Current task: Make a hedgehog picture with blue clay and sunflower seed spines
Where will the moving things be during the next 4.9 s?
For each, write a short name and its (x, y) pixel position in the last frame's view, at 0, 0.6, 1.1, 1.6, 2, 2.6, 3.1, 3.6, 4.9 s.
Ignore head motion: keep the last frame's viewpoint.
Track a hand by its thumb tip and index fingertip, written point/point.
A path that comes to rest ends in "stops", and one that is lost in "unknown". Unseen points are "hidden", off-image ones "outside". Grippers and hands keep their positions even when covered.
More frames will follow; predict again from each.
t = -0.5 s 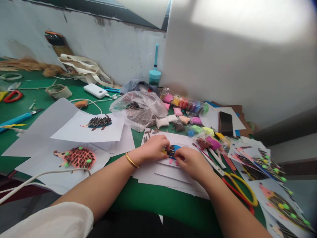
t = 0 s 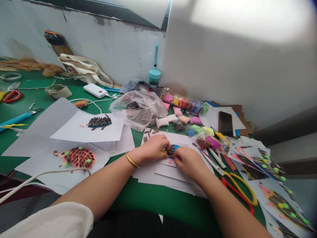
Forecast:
left hand: (167, 156)/(168, 151) (168, 156)/(168, 151) (168, 155)/(168, 151) (167, 155)/(168, 151) (168, 156)/(168, 151) (168, 155)/(168, 152) (169, 151)/(168, 149) (166, 145)/(171, 146) (166, 145)/(172, 144)
right hand: (176, 156)/(176, 160) (175, 156)/(175, 160) (175, 156)/(175, 159) (178, 158)/(178, 159) (177, 157)/(178, 160) (177, 157)/(178, 160) (197, 144)/(195, 144) (194, 143)/(193, 143) (181, 143)/(178, 144)

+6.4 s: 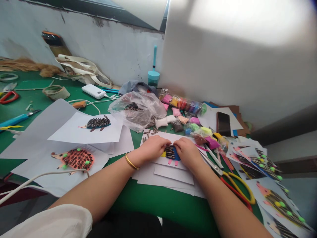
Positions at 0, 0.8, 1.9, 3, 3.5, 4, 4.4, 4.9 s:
left hand: (165, 146)/(171, 146) (165, 147)/(171, 145) (165, 145)/(171, 143) (165, 145)/(171, 143) (166, 145)/(172, 143) (160, 136)/(167, 135) (153, 135)/(152, 135) (155, 133)/(154, 135)
right hand: (176, 145)/(173, 147) (179, 143)/(176, 143) (181, 146)/(181, 146) (178, 146)/(176, 147) (178, 146)/(175, 147) (183, 144)/(179, 143) stops

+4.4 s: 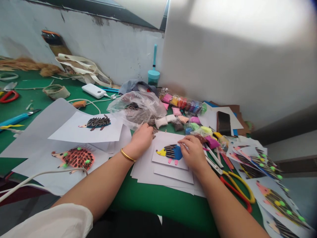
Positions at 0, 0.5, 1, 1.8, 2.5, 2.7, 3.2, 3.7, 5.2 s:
left hand: (153, 134)/(152, 135) (155, 133)/(154, 135) (168, 145)/(170, 146) (162, 141)/(167, 139) (163, 141)/(167, 140) (159, 137)/(163, 136) (155, 131)/(155, 134) (173, 144)/(173, 146) (164, 141)/(168, 142)
right hand: (182, 144)/(178, 143) (180, 144)/(177, 141) (181, 146)/(179, 147) (179, 147)/(177, 148) (178, 148)/(176, 149) (179, 148)/(177, 147) (181, 145)/(179, 145) (179, 147)/(177, 147) (179, 150)/(178, 152)

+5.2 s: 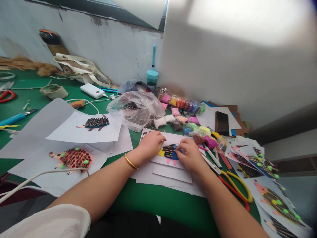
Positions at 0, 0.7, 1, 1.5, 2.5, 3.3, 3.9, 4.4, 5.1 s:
left hand: (163, 141)/(167, 142) (167, 149)/(175, 148) (161, 141)/(166, 139) (151, 132)/(151, 135) (167, 139)/(166, 141) (167, 139)/(166, 142) (160, 134)/(161, 135) (155, 138)/(153, 138) (176, 147)/(177, 148)
right hand: (178, 150)/(177, 152) (178, 150)/(177, 152) (177, 150)/(177, 151) (181, 146)/(181, 147) (180, 151)/(179, 153) (178, 152)/(177, 154) (178, 152)/(179, 154) (180, 148)/(180, 149) (177, 150)/(176, 150)

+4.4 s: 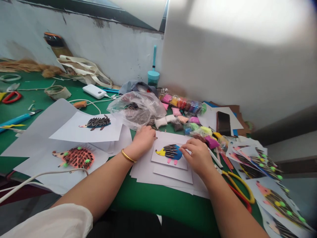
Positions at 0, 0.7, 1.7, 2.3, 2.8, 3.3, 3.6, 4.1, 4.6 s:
dark sunflower seed spine: hidden (177, 148) (178, 154) (176, 154) (176, 155) hidden hidden hidden hidden
left hand: (156, 138)/(154, 138) (176, 147)/(178, 148) (163, 136)/(165, 137) (163, 136)/(164, 138) (163, 137)/(165, 138) (154, 127)/(156, 127) (150, 127)/(152, 128) (155, 133)/(158, 134) (159, 133)/(160, 134)
right hand: (181, 148)/(181, 149) (178, 150)/(176, 150) (182, 153)/(181, 156) (179, 154)/(179, 156) (178, 154)/(179, 157) (178, 154)/(179, 157) (180, 153)/(180, 156) (187, 148)/(185, 150) (186, 149)/(181, 146)

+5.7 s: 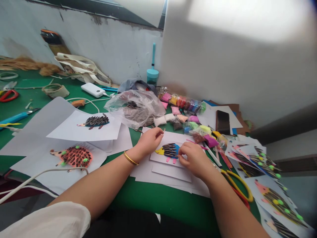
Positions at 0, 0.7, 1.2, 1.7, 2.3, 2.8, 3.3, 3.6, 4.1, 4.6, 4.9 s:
dark sunflower seed spine: hidden hidden hidden hidden (150, 136) (154, 135) (156, 135) (164, 132) (180, 143) stops
left hand: (162, 135)/(163, 134) (162, 136)/(164, 135) (160, 134)/(161, 133) (150, 138)/(147, 135) (149, 137)/(148, 136) (153, 133)/(151, 134) (155, 134)/(156, 135) (164, 133)/(163, 135) (170, 140)/(174, 138) (162, 136)/(165, 132) (162, 137)/(165, 133)
right hand: (180, 154)/(180, 157) (178, 154)/(179, 157) (177, 154)/(179, 156) (181, 149)/(184, 153) (186, 151)/(184, 148) (185, 149)/(182, 148) (186, 148)/(183, 147) (184, 145)/(181, 142) (183, 143)/(183, 143) (182, 145)/(179, 144) (181, 144)/(180, 145)

